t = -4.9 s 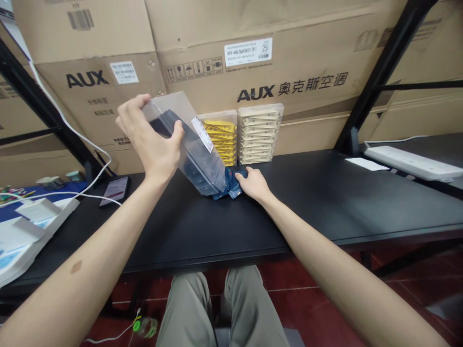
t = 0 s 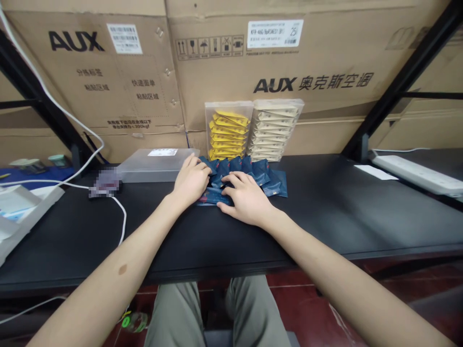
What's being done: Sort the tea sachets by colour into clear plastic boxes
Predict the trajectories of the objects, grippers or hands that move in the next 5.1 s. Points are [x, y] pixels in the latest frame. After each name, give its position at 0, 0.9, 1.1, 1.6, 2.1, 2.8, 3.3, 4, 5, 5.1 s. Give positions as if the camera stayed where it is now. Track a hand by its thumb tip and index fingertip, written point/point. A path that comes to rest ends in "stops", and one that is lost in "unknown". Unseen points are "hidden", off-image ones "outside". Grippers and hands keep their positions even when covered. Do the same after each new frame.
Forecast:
clear plastic box: [229, 130] [229, 130] [229, 130] [229, 130] [226, 130] [217, 105] [226, 125] [209, 107] [172, 53] [164, 80]
bunch of blue tea sachets: [241, 178] [249, 175] [254, 175] [242, 174] [250, 173] stops
bunch of yellow tea sachets: [228, 134] [228, 134] [228, 134] [228, 134] [227, 134] [218, 111] [227, 125] [219, 129] [235, 142] [229, 146]
yellow tea sachet: hidden hidden hidden hidden hidden hidden hidden hidden [231, 163] [227, 192]
blue tea sachet with red print: [213, 197] [226, 193] [229, 191] [234, 192] [235, 196] stops
left hand: [210, 177]/[214, 177] [233, 197]/[229, 176] [234, 197]/[234, 176] [236, 198]/[228, 173] [234, 186]/[230, 172] [208, 162]/[194, 138] [205, 133]/[204, 100] [235, 110]/[232, 110] [220, 69]/[214, 46] unknown
right hand: [218, 204]/[222, 196] [237, 195]/[237, 187] [240, 194]/[237, 181] [242, 160]/[241, 145] [224, 128]/[229, 106] [217, 102]/[221, 84] [259, 139]/[260, 130] [258, 165]/[258, 158] [249, 169]/[252, 161] [247, 168]/[252, 155]

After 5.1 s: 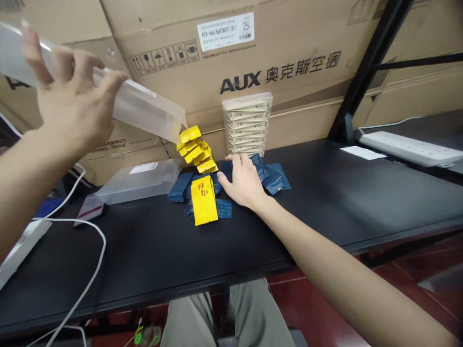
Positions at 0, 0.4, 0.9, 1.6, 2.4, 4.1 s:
clear plastic box: [110, 105] [119, 155] [127, 165] [115, 170] [123, 172] [130, 169]
bunch of yellow tea sachets: [196, 154] [189, 165] stops
yellow tea sachet: [204, 200] [201, 241] [202, 227] [227, 173] [225, 175] [222, 176]
right hand: [220, 173]/[225, 159] [183, 241]/[180, 218] [182, 228]/[182, 202] [229, 164]/[234, 151] [228, 167]/[234, 159] [224, 169]/[231, 161]

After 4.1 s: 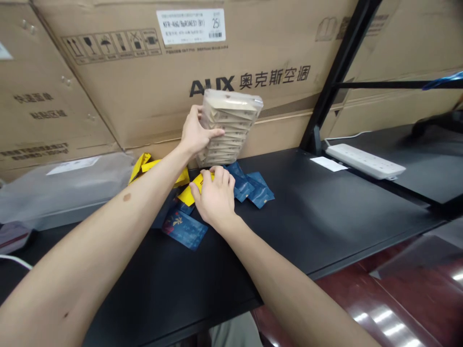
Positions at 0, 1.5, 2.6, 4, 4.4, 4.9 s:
clear plastic box: [226, 128] [125, 121] [54, 66] outside outside outside
bunch of cream tea sachets: [226, 132] [140, 125] [173, 149] [183, 165] [182, 160] [182, 160]
left hand: [222, 133]/[207, 112] [171, 155]/[189, 147] [140, 115]/[157, 115] [53, 120]/[58, 101] [58, 185]/[31, 133] outside/[0, 307]
right hand: [192, 182]/[202, 173] [191, 175]/[197, 152] [207, 179]/[207, 167] [158, 215]/[148, 182] [166, 204]/[163, 183] [168, 209]/[168, 183]

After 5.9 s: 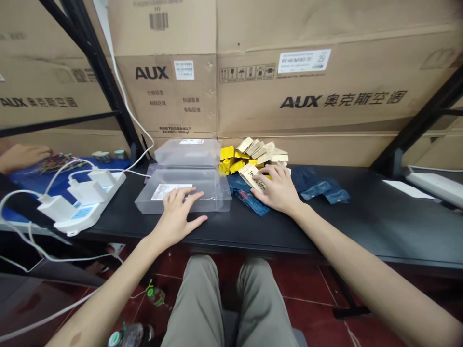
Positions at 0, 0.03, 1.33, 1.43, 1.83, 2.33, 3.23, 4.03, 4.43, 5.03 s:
cream tea sachet: [252, 177] [252, 177] [256, 176] [256, 175] [256, 175] [256, 176] [263, 179] [257, 178] [256, 178] [222, 197]
left hand: [203, 214]/[202, 195] [203, 214]/[202, 196] [204, 206]/[200, 190] [208, 206]/[203, 189] [202, 200]/[193, 187] [204, 205]/[197, 186] [200, 201]/[196, 187] [228, 204]/[220, 188] [214, 191]/[214, 192] [214, 193]/[215, 196]
right hand: [253, 188]/[254, 179] [255, 188]/[254, 180] [258, 186]/[259, 177] [258, 186]/[259, 177] [258, 186]/[259, 177] [257, 185]/[259, 176] [284, 169]/[281, 171] [257, 184]/[258, 173] [256, 188]/[258, 172] [223, 209]/[218, 194]

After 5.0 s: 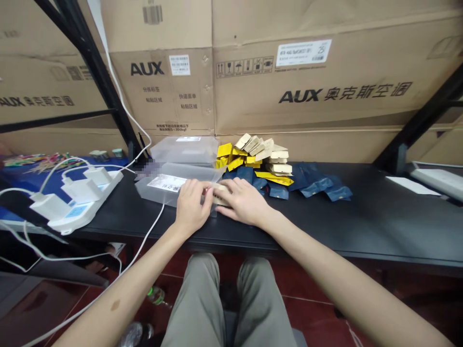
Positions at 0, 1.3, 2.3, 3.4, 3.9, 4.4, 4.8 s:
cream tea sachet: [218, 195] [187, 191] hidden [156, 177] stops
left hand: [209, 190]/[210, 193] [189, 199]/[185, 186] [193, 200]/[186, 186] [195, 202]/[187, 187] stops
right hand: [218, 206]/[214, 191] [210, 199]/[197, 204] unknown

